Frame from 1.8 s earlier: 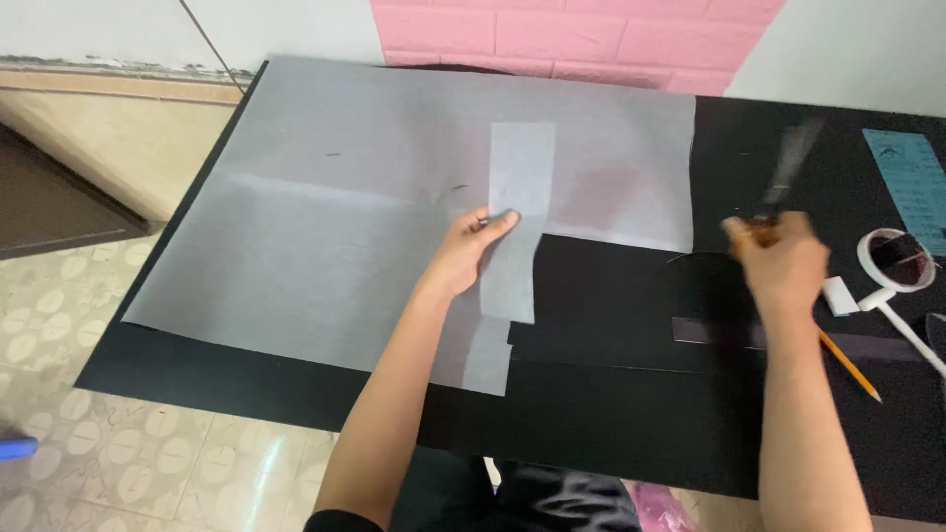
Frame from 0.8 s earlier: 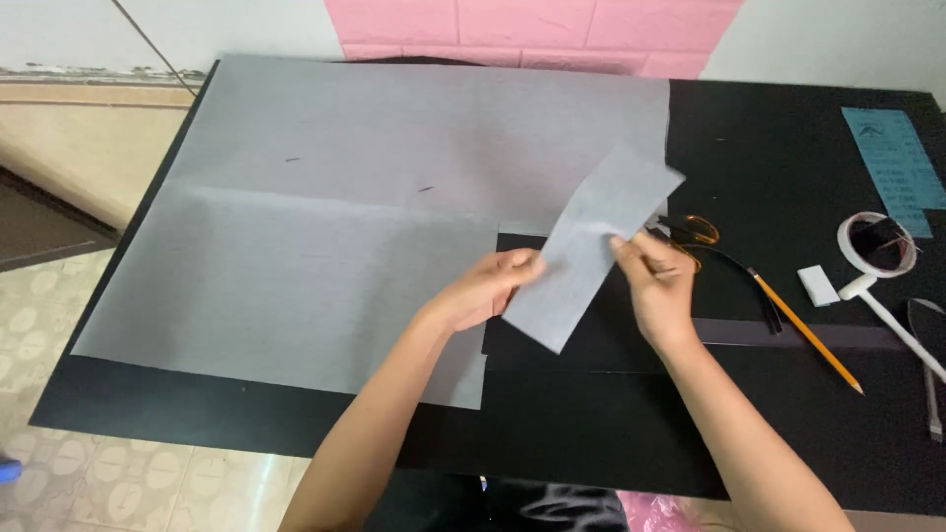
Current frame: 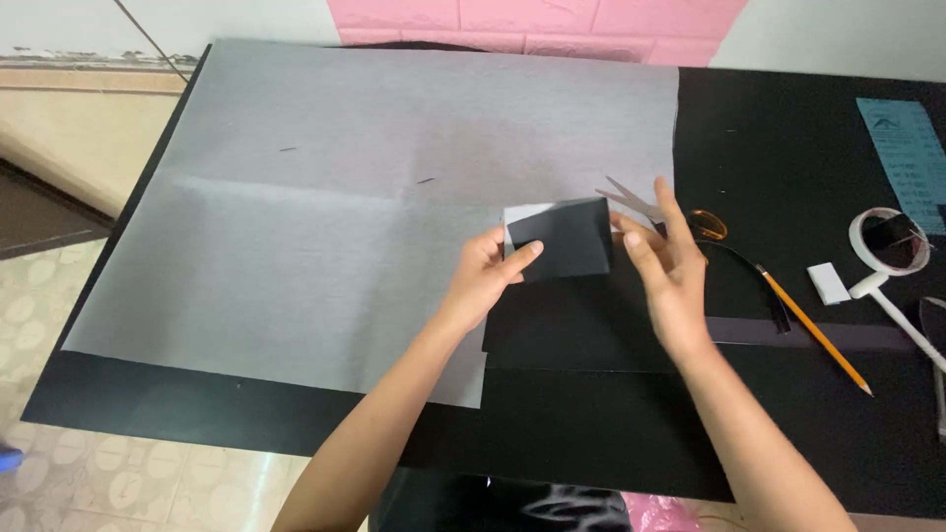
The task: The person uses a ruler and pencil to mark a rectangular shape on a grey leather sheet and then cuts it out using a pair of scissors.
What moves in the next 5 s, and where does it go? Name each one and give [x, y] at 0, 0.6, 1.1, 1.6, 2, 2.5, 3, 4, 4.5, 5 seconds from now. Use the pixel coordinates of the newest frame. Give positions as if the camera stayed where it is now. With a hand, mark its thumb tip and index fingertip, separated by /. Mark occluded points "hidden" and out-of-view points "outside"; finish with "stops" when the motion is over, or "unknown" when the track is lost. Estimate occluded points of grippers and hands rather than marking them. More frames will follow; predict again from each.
black leather piece with grey backing: [559, 239] [574, 254] [573, 254] [571, 242] [579, 253] [564, 238] [480, 171] [548, 222] [560, 244] [556, 236]
left hand: [541, 246]/[539, 239] [540, 251]/[550, 251] [533, 247]/[545, 244] [527, 242]/[542, 241] [535, 250]/[550, 247] [520, 240]/[533, 240] [468, 201]/[476, 199] [521, 241]/[522, 232] [524, 257]/[526, 250] [520, 247]/[522, 241]
right hand: [631, 234]/[657, 184] [595, 247]/[601, 239] [612, 251]/[615, 249] [609, 237]/[614, 236] [623, 229]/[628, 229] [596, 247]/[603, 250] [677, 231]/[694, 220] [622, 222]/[606, 219] [607, 231]/[611, 231] [629, 227]/[624, 229]

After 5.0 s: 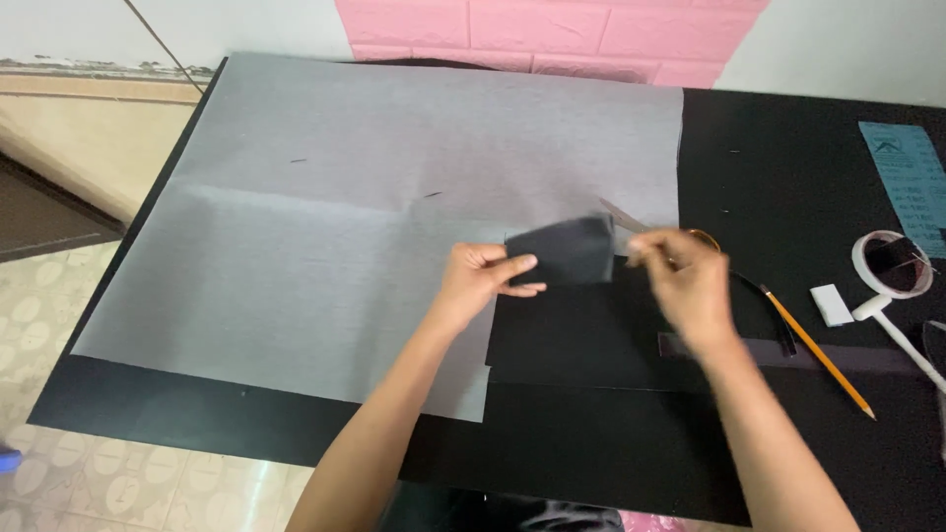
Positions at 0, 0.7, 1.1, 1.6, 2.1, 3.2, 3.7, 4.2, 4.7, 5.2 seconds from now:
scissors with amber handles: [647, 229] [651, 238] [630, 244] [596, 267] [608, 258] [583, 262] [590, 262] [598, 256] [590, 256] [586, 260]
black leather piece with grey backing: [562, 251] [486, 191] [473, 180] [491, 189] [522, 205] [505, 199] [505, 201] [528, 215] [522, 212] [519, 213]
left hand: [526, 262]/[528, 256] [464, 215]/[442, 245] [456, 214]/[457, 209] [474, 221]/[474, 216] [495, 236]/[496, 229] [480, 227]/[483, 220] [480, 231]/[483, 224] [497, 243]/[501, 231] stops
right hand: [634, 244]/[629, 246] [677, 271]/[687, 249] [679, 243]/[598, 291] [661, 270]/[584, 330] [645, 262]/[585, 328] [599, 288]/[589, 330] [633, 280]/[590, 334] [624, 275]/[592, 322] [613, 287]/[588, 325] [604, 292]/[594, 331]

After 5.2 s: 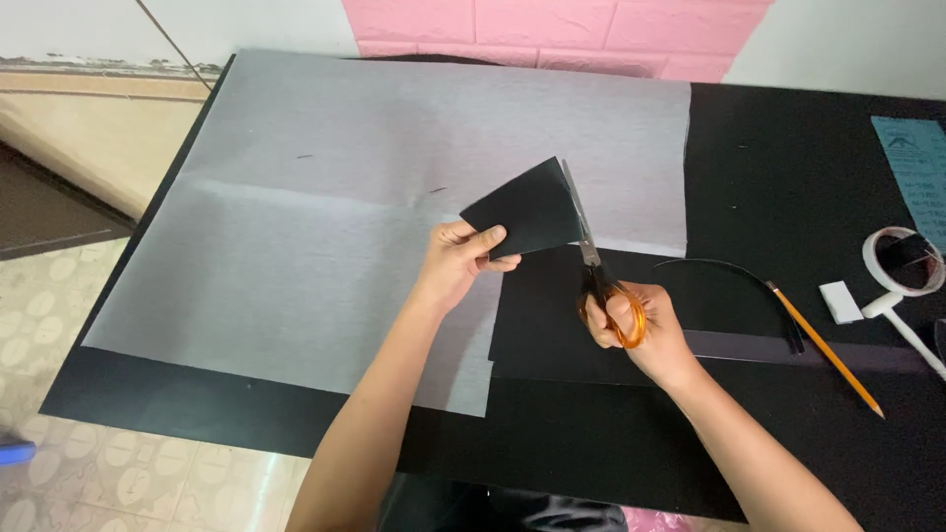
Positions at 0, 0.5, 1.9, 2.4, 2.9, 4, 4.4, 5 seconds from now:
scissors with amber handles: [590, 254] [598, 251] [667, 209] [645, 213] stops
black leather piece with grey backing: [525, 210] [526, 212] [526, 208] [557, 238] [570, 255] [626, 248] [587, 251] [572, 256]
second black leather piece with grey backing: hidden hidden hidden hidden hidden [529, 238] [560, 246] [571, 247]
left hand: [496, 236]/[499, 228] [500, 241]/[504, 230] [493, 232]/[496, 226] [521, 253]/[524, 247] [526, 255]/[527, 254] [495, 244]/[503, 235] [523, 233]/[548, 227] [543, 255]/[550, 239]
right hand: [609, 288]/[599, 328] [623, 281]/[607, 328] [673, 247]/[681, 241] [627, 239]/[618, 244] [608, 253]/[613, 261] [661, 237]/[669, 240] [630, 244]/[638, 247] [609, 249]/[610, 253]

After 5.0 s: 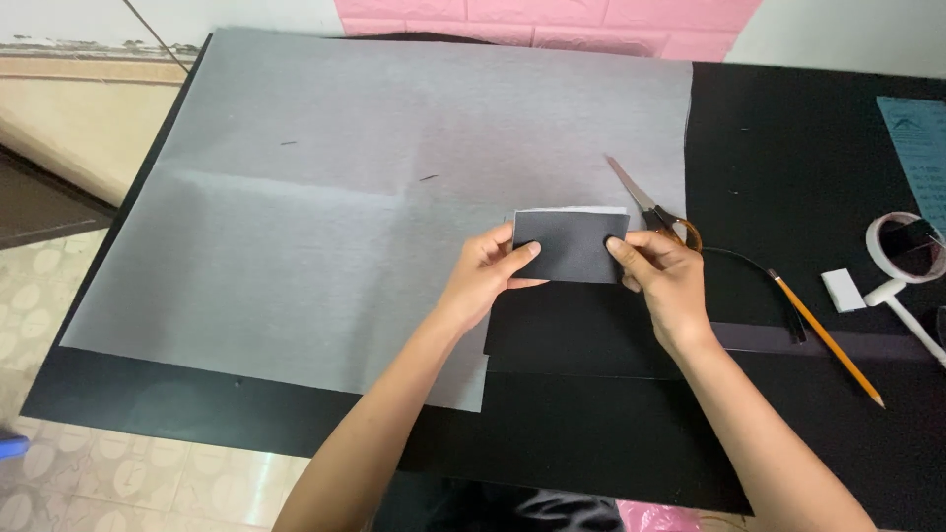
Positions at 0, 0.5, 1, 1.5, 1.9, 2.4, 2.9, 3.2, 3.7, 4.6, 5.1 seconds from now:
left hand: [539, 247]/[546, 229] [539, 242]/[546, 225] [540, 240]/[547, 226] [539, 244]/[547, 229] [539, 242]/[548, 226] [533, 246]/[540, 235] [537, 238]/[548, 231] [537, 239]/[548, 230] [530, 237]/[542, 226] [531, 235]/[541, 223] [567, 256]/[571, 256]
right hand: [608, 239]/[608, 243] [613, 236]/[614, 247] [612, 237]/[612, 249] [611, 237]/[612, 249] [612, 238]/[613, 249] [612, 238]/[614, 242] [610, 238]/[614, 244] [612, 239]/[614, 243] [664, 219]/[638, 222] [602, 250]/[607, 274] [608, 248]/[602, 256]

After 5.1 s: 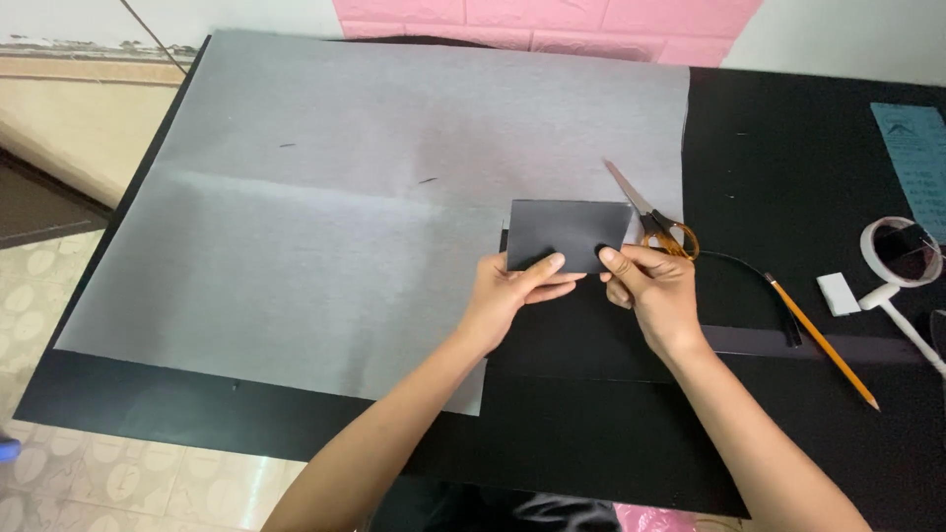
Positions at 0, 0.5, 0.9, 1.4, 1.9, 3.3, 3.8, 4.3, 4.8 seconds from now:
black leather piece with grey backing: [568, 236] [557, 236] [551, 231] [556, 239] [549, 229] [567, 228] [586, 259] stops
second black leather piece with grey backing: [568, 236] [557, 236] [551, 231] [556, 239] [549, 229] [567, 228] [586, 259] stops
left hand: [567, 260]/[570, 260] [551, 254]/[549, 264] [544, 253]/[542, 260] [552, 253]/[551, 260] [542, 251]/[542, 256] [543, 260]/[542, 249] [558, 277]/[557, 266] [561, 280]/[557, 281] [560, 276]/[553, 282]
right hand: [607, 252]/[601, 260] [617, 241]/[610, 256] [650, 242]/[623, 230] [629, 258]/[600, 236] [620, 244]/[606, 252] [621, 243]/[622, 238] [631, 241]/[629, 240] [631, 239]/[629, 239] [627, 246]/[625, 244]

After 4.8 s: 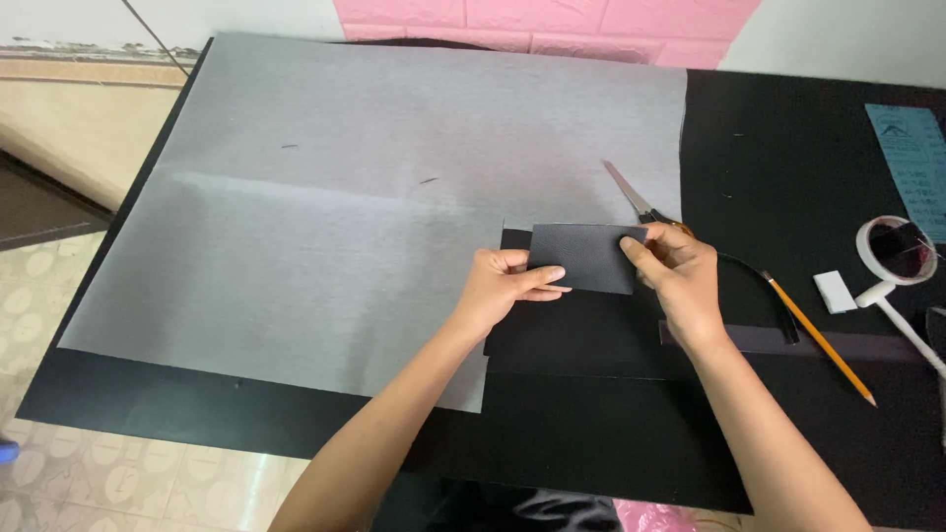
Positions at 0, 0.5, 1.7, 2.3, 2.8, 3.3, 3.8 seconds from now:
black leather piece with grey backing: [585, 259] [586, 260] [553, 215] [595, 270] [580, 249] [550, 217] [563, 229]
second black leather piece with grey backing: [585, 259] [586, 260] [553, 215] [595, 270] [580, 249] [550, 217] [563, 229]
left hand: [559, 274]/[553, 279] [559, 275]/[552, 279] [531, 247]/[529, 237] [560, 286]/[559, 271] [560, 268]/[559, 256] [536, 247]/[533, 239] [540, 256]/[539, 248]
right hand: [625, 243]/[624, 242] [628, 239]/[627, 243] [633, 238]/[622, 234] [616, 247]/[614, 253] [623, 248]/[615, 245] [615, 253]/[618, 199] [617, 248]/[631, 196]

